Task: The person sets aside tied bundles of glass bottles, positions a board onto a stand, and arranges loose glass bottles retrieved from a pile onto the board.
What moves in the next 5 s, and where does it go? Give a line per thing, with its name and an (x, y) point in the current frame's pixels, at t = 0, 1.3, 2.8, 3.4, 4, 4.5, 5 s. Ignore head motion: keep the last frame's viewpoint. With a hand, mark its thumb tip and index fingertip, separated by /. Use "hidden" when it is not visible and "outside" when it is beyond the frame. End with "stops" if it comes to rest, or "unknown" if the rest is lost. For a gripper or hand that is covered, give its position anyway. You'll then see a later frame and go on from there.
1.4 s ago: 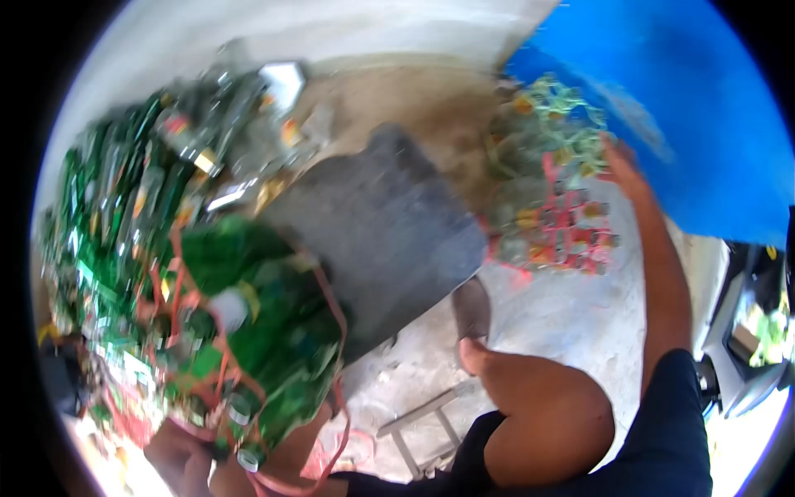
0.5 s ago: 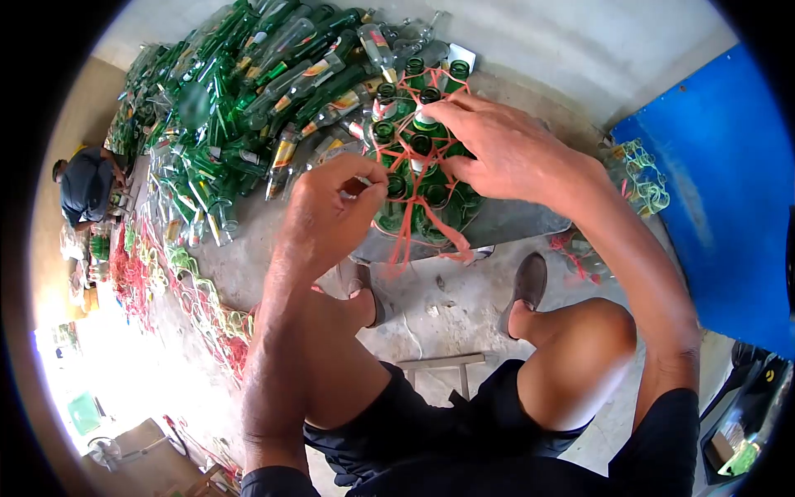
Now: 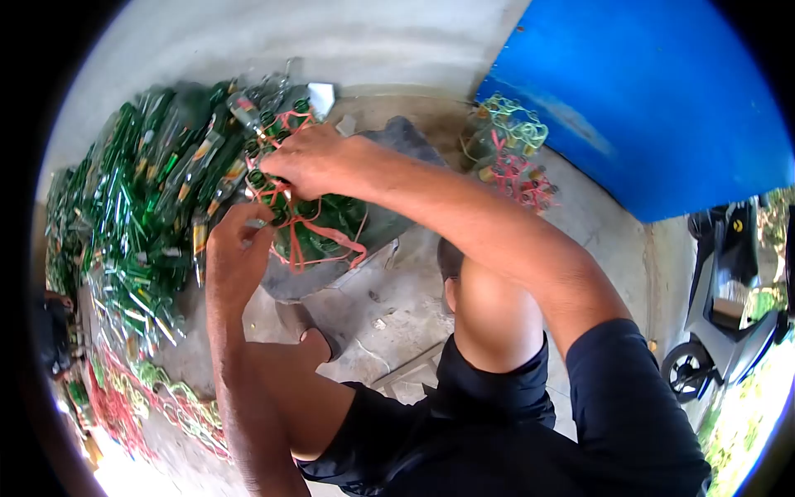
left hand: (264, 232)/(266, 214) (271, 231)/(271, 209) (233, 261)/(237, 269) (330, 364)/(323, 366) (425, 355)/(408, 347) (604, 209)/(590, 200) (581, 72)/(572, 71)
right hand: (293, 187)/(284, 174) (340, 199)/(327, 180) (501, 245)/(481, 230) (527, 296)/(531, 292) (591, 287)/(587, 278) (643, 299)/(642, 297) (652, 241)/(651, 246)

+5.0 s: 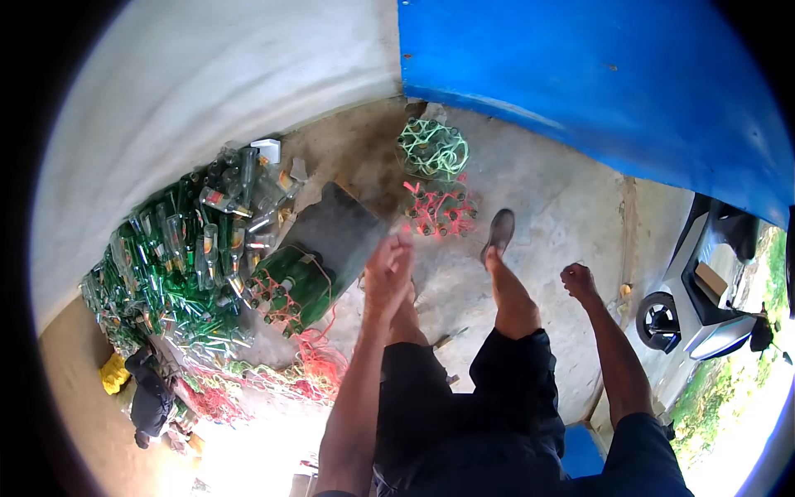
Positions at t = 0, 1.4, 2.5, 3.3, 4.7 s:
grey stone chunk: (434, 113) (434, 113) (432, 114) hidden (482, 128)
left hand: (411, 249)/(408, 239) (437, 114)/(429, 103) (435, 127)/(432, 125) (441, 102)/(437, 89) (440, 107)/(439, 89)
right hand: (562, 272)/(563, 273) (460, 119)/(464, 125) (434, 119)/(438, 122) (440, 120)/(444, 123) (488, 132)/(492, 133)

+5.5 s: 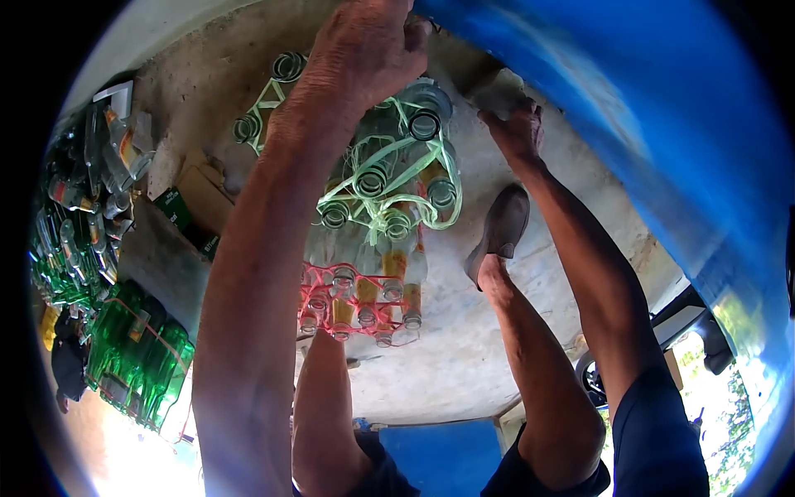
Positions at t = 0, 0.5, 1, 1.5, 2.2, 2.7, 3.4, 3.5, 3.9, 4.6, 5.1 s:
grey stone chunk: (499, 93) (499, 95) (495, 96) (493, 94) (485, 86) (485, 85) (490, 89) stops
left hand: (407, 22)/outside (409, 25)/outside (430, 24)/outside (433, 23)/outside (433, 22)/outside (429, 29)/outside (430, 28)/outside (430, 26)/outside (429, 29)/outside stops
right hand: (478, 113)/(514, 96) (481, 122)/(510, 94) (489, 123)/(516, 96) (490, 120)/(506, 89) (491, 112)/(513, 79) (491, 114)/(510, 82) (485, 120)/(510, 85) (474, 120)/(503, 83) (464, 108)/(496, 75) (479, 107)/(493, 76) (476, 107)/(499, 71)

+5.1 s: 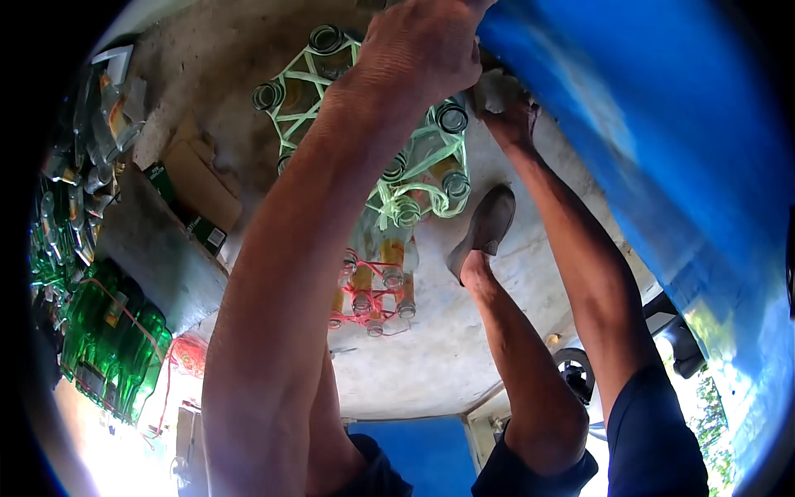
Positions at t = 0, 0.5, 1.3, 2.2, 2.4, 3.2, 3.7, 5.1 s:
clear bottle bundle tied with green cord: (405, 152) (405, 152) (368, 127) (411, 57) (394, 48) stops
clear bottle bundle tied with pink cord: (374, 281) (374, 281) (374, 281) (374, 281) (374, 281) (336, 251) (350, 218) (339, 207)
grey stone chunk: (498, 92) (506, 95) (522, 82) (522, 82) (522, 82) hidden hidden hidden
left hand: (462, 30)/outside (481, 37)/outside (274, 44)/(294, 54) outside (268, 113)/(264, 100) (292, 187)/(294, 191) (282, 145)/(293, 154) (225, 461)/(220, 448)
right hand: (476, 107)/(503, 76) (485, 116)/(518, 96) (467, 88)/(416, 106) (507, 55)/(470, 68) (475, 144)/(456, 160) (418, 191)/(383, 190) (431, 163)/(404, 152) (285, 475)/(277, 463)

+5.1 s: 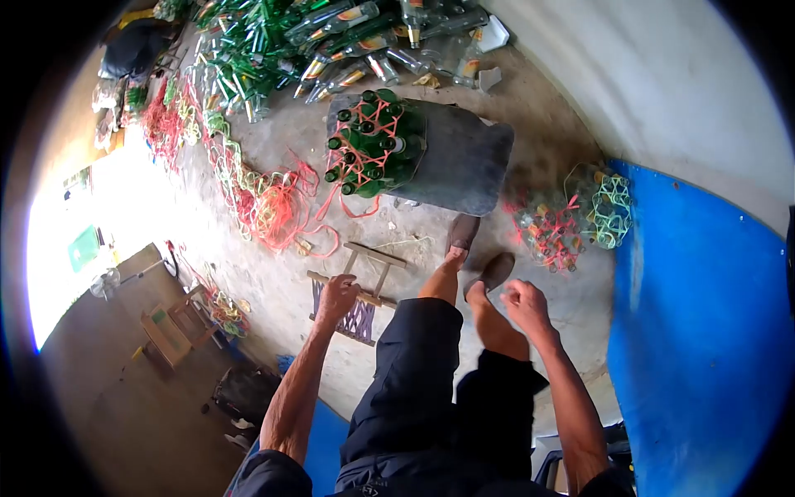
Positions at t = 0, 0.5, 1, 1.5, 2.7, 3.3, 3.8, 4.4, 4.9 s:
green bottle bundle tied with pink cord: (376, 143) (376, 143) (372, 144) (381, 146) (396, 167) (397, 178) (423, 236) (467, 289) (490, 270)
left hand: (356, 287)/(354, 277) (376, 291)/(374, 278) (376, 309)/(375, 296) (367, 296)/(367, 292) (329, 167)/(350, 165) (340, 159)/(357, 160) (371, 211)/(390, 214) (445, 267)/(446, 249) (493, 235)/(486, 232)
right hand: (505, 294)/(508, 285) (421, 207)/(407, 185) (376, 139)/(350, 121) (371, 128)/(371, 127) (390, 164)/(388, 163) (392, 179)/(390, 173) (432, 262)/(431, 251) (482, 319)/(488, 315) (500, 297)/(506, 294)

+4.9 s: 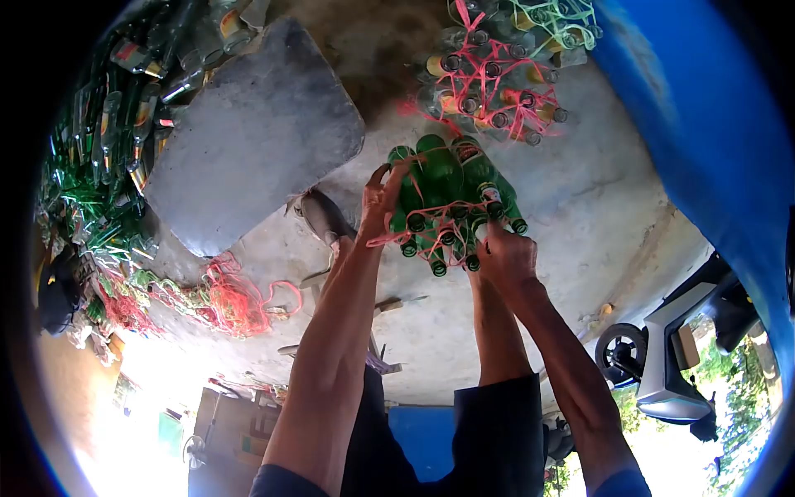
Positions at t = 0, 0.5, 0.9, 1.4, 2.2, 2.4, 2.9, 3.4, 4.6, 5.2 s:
green bottle bundle tied with pink cord: (452, 201) (451, 179) (450, 177) (430, 187) stops
left hand: (404, 161)/(400, 162) (411, 133)/(406, 136) (388, 161)/(374, 154) (386, 203)/(382, 200) (289, 339)/(292, 328) (271, 353)/(277, 343) (273, 393)/(275, 385) (249, 383)/(250, 375) (190, 150)/(179, 152) (194, 148)/(180, 152)
right hand: (484, 238)/(489, 228) (473, 218)/(484, 210) (467, 207)/(483, 201) (469, 214)/(478, 186) (480, 277)/(502, 249) (475, 307)/(496, 286) (416, 312)/(428, 292) (423, 314)/(433, 295) (220, 37)/(239, 7) (249, 28)/outside

